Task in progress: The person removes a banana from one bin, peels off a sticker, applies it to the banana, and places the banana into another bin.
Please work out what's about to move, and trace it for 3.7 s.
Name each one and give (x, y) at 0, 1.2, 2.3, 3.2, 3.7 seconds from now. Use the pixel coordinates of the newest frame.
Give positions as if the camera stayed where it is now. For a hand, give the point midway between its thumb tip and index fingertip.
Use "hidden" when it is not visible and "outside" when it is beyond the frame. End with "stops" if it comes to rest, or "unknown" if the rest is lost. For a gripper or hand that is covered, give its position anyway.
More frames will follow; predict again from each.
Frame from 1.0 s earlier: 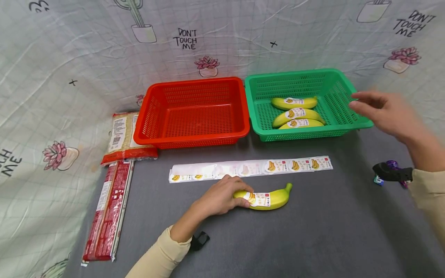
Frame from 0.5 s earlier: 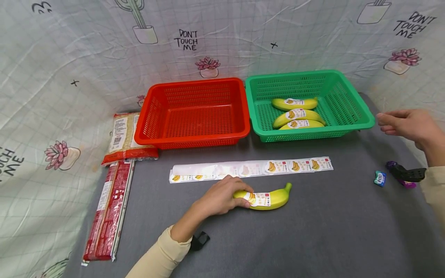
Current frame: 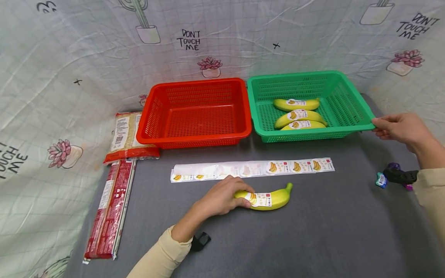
yellow banana with sticker: (264, 200) (277, 175) (304, 116) (307, 120) hidden
left hand: (252, 201) (261, 175) (293, 115) (296, 119) unknown

